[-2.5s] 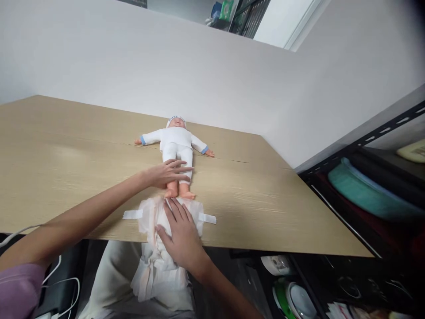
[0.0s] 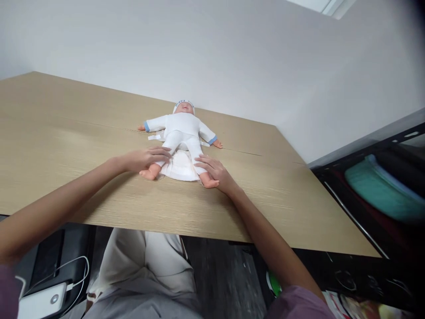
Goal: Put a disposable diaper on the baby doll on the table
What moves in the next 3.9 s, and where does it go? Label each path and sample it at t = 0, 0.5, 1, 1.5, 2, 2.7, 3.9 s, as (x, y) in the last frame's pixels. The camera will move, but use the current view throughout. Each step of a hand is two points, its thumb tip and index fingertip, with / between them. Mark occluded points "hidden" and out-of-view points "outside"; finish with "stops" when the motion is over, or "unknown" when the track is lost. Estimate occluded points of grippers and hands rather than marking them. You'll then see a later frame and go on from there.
white disposable diaper: (180, 166) (180, 166) (182, 164) (185, 140) (183, 137) (181, 154) (183, 162)
left hand: (154, 169)/(170, 166) (162, 166)/(172, 168) (169, 170)/(172, 168) (177, 126)/(176, 128) (180, 119)/(172, 125) (171, 128)/(169, 128) (200, 157)/(198, 145)
right hand: (205, 172)/(194, 167) (208, 169)/(195, 167) (191, 180)/(189, 168) (200, 134)/(196, 135) (195, 126)/(192, 130) (209, 146)/(210, 147) (199, 144)/(203, 151)

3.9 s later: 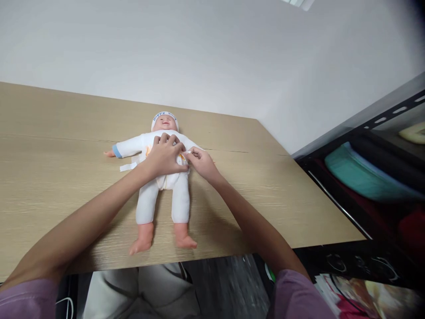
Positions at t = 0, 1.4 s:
left hand: (187, 166)/(183, 152) (137, 168)/(129, 169)
right hand: (184, 153)/(190, 158) (163, 155)/(158, 154)

